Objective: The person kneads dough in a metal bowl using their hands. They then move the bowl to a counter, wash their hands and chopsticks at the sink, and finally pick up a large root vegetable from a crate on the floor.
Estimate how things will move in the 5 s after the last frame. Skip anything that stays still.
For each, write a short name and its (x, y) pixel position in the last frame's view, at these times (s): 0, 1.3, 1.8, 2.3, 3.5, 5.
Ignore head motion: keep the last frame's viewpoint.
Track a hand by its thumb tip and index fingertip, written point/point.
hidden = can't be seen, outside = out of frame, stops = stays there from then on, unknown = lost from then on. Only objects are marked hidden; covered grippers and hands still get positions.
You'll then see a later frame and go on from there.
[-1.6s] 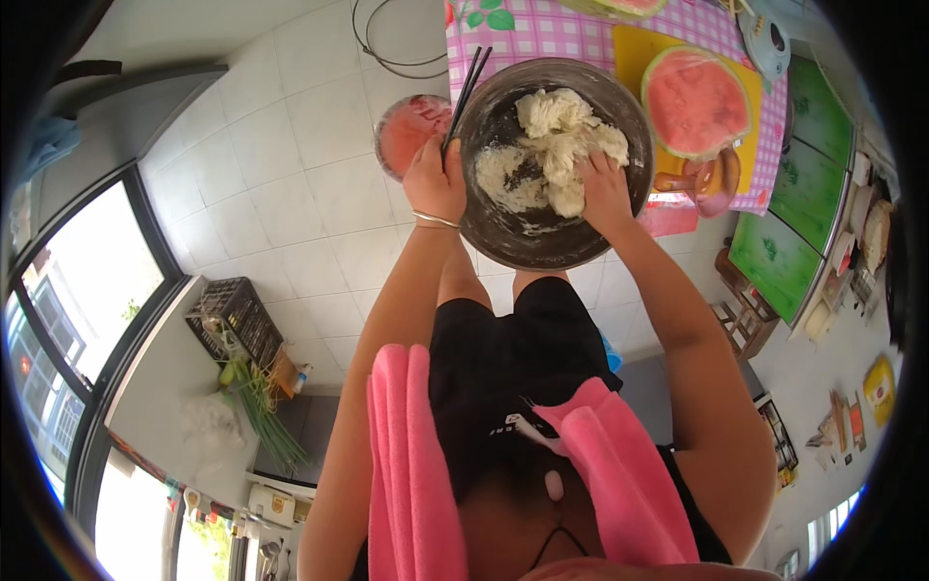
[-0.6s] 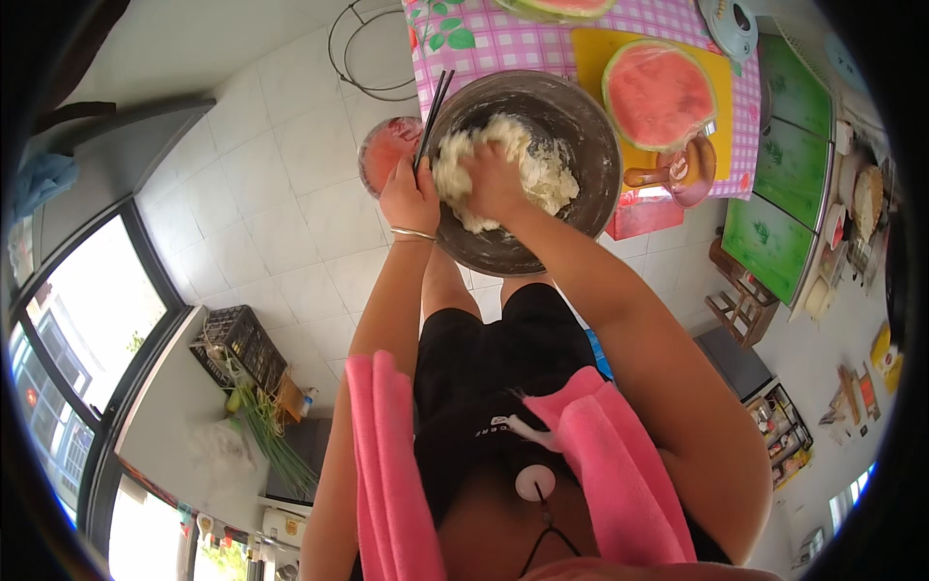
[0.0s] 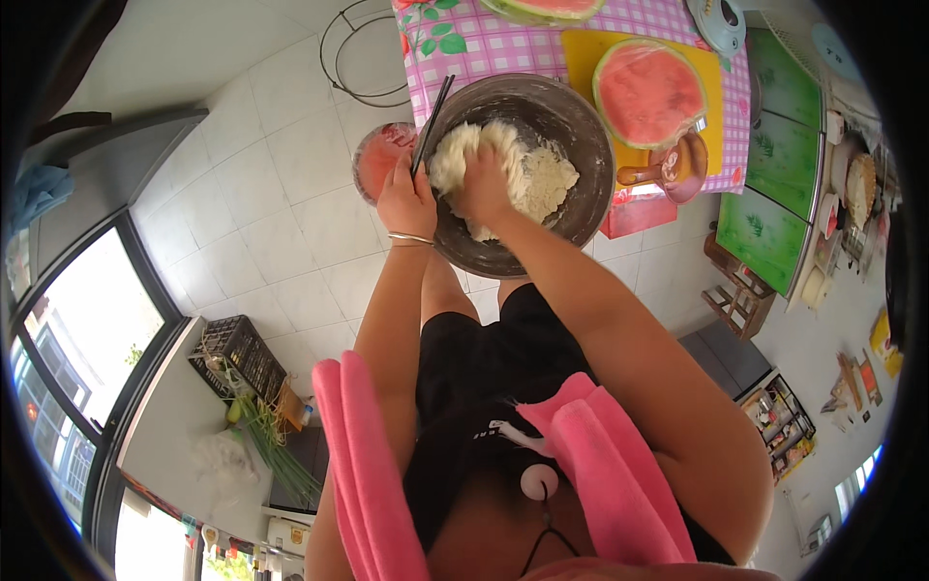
pale dough: (505, 171) (491, 163) (504, 180) (483, 182) (485, 154) (509, 176)
right hand: (459, 192)/(466, 151) (488, 147)/(489, 120) (528, 153)/(548, 140) (445, 175)/(449, 161) (479, 142)/(496, 143) (509, 213)/(493, 196)

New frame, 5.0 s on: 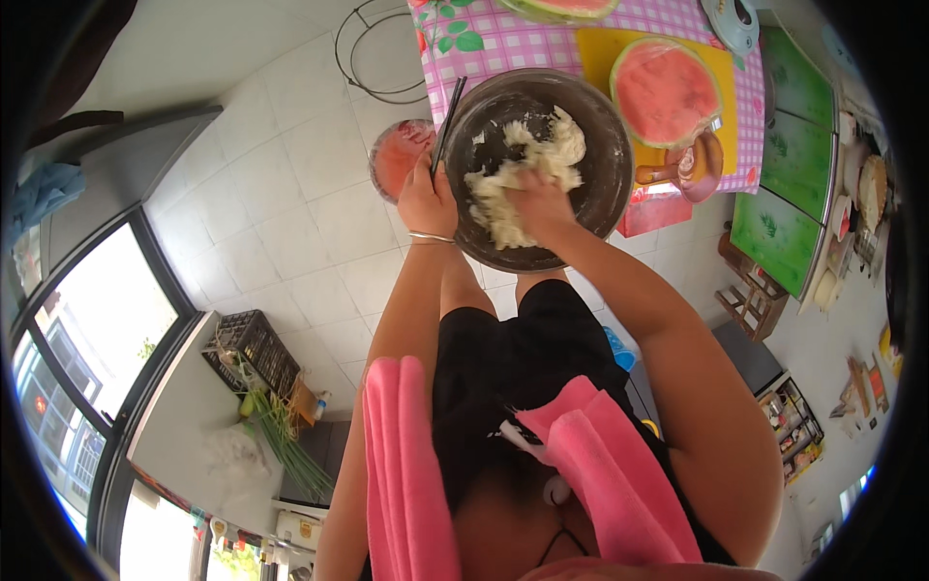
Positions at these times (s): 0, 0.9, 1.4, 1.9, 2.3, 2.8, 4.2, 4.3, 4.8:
pale dough: (527, 174) (536, 148) (528, 174) (540, 172) (524, 152) (519, 155) (532, 169) (545, 167) (509, 182)
right hand: (526, 210)/(510, 194) (474, 152)/(484, 138) (489, 115)/(504, 110) (551, 220)/(550, 212) (532, 137)/(516, 124) (533, 167)/(511, 152) (560, 205)/(563, 168) (569, 196)/(583, 163) (499, 214)/(487, 199)

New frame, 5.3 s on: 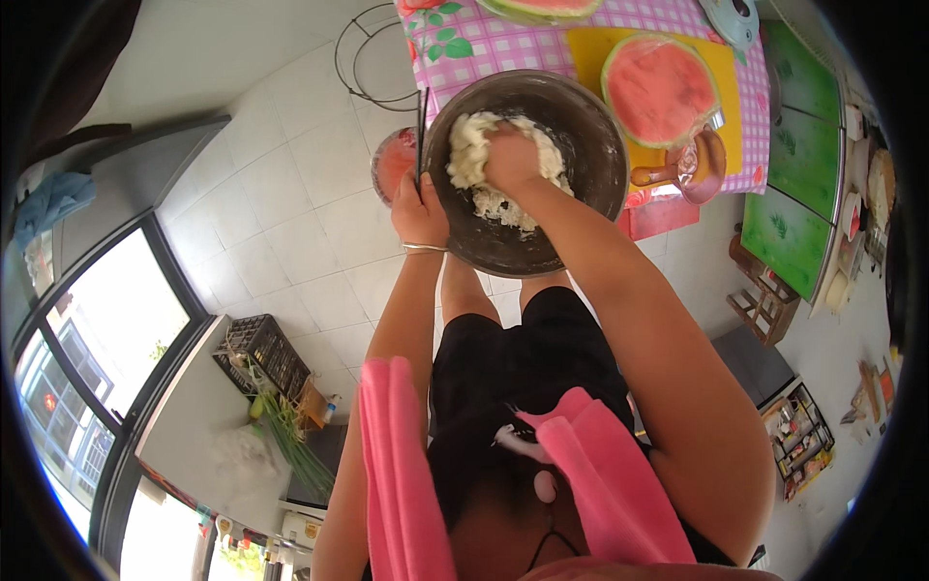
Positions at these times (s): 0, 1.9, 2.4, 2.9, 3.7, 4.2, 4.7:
pale dough: (502, 166) (521, 165) (521, 145) stops
pair of black chopsticks: (421, 137) (434, 133) (441, 133) (443, 133) (441, 132) stops
right hand: (491, 160)/(482, 140) (542, 193)/(547, 178) (538, 175)/(534, 153) (536, 184)/(534, 159) (545, 174)/(542, 144) (541, 173)/(553, 157) (567, 169)/(569, 157)

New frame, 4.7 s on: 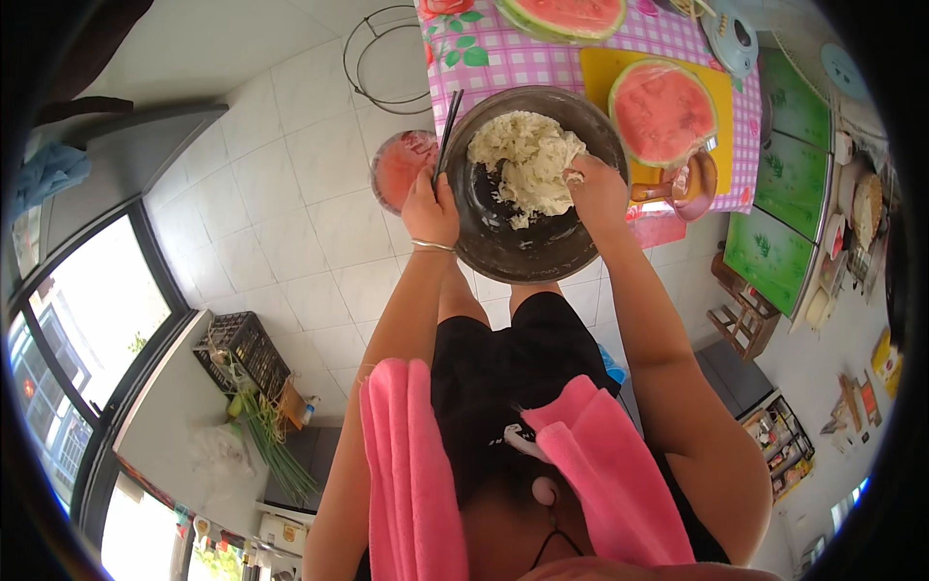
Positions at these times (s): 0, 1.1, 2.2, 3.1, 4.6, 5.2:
pale dough: (530, 161) (526, 170) (527, 187) (509, 178) (521, 191) (503, 182)
right hand: (572, 182)/(575, 170) (513, 188)/(513, 165) (540, 223)/(530, 211) (513, 156)/(515, 135) (505, 228)/(496, 221) (498, 199)/(491, 180)

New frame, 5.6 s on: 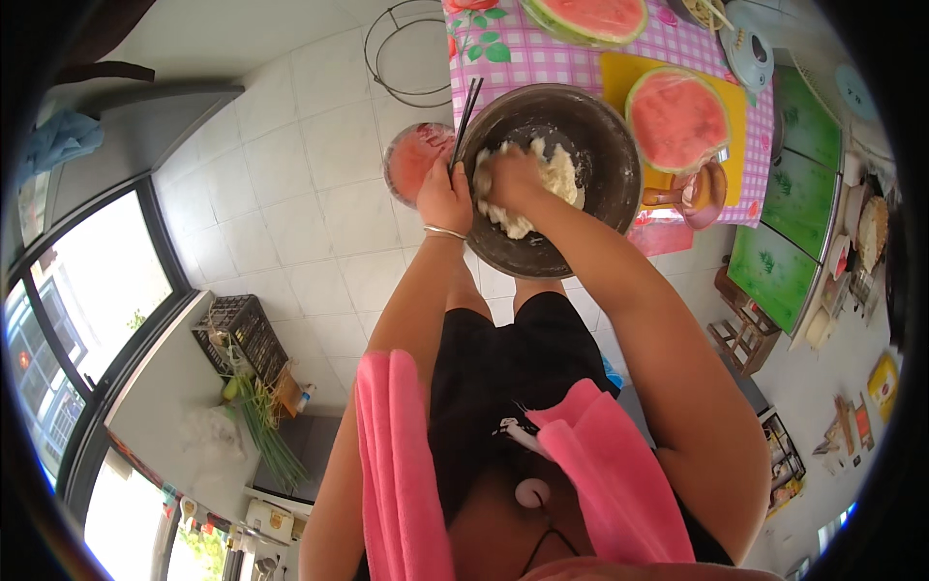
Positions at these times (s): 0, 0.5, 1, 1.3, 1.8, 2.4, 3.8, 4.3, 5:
pale dough: (528, 186) (530, 190) (537, 175) (537, 180) (537, 183) (535, 182) (556, 183) (520, 158) (519, 186)
right hand: (494, 192)/(498, 172) (530, 205)/(528, 192) (530, 166)/(545, 144) (535, 179)/(547, 165) (547, 225)/(554, 221) (525, 159)/(530, 141) (574, 213)/(564, 194) (520, 133)/(529, 119) (492, 158)/(517, 148)

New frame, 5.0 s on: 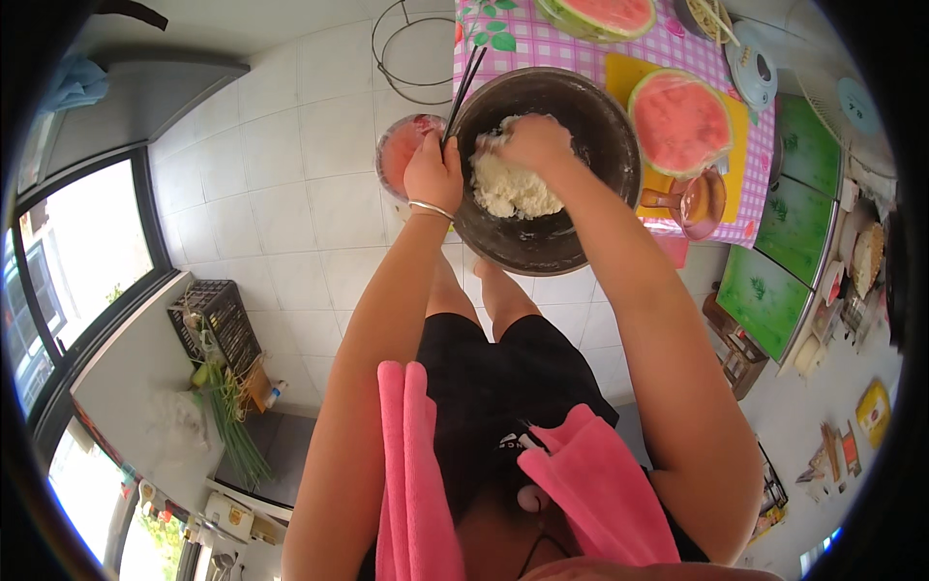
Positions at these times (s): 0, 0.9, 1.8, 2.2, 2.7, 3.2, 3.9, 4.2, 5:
pale dough: (515, 177) (540, 156) (540, 179) (551, 168) (520, 148) (509, 148) (529, 143) (529, 159) (503, 164)
pair of black chopsticks: (463, 94) (467, 99) (467, 97) (466, 94) (472, 94) (464, 99) (486, 92) (480, 94) (464, 101)
right hand: (490, 144)/(517, 139) (526, 149)/(548, 125) (500, 184)/(489, 170) (552, 163)/(572, 143) (540, 143)/(546, 154) (523, 133)/(536, 138) (536, 143)/(551, 114) (545, 183)/(546, 160) (506, 179)/(507, 153)

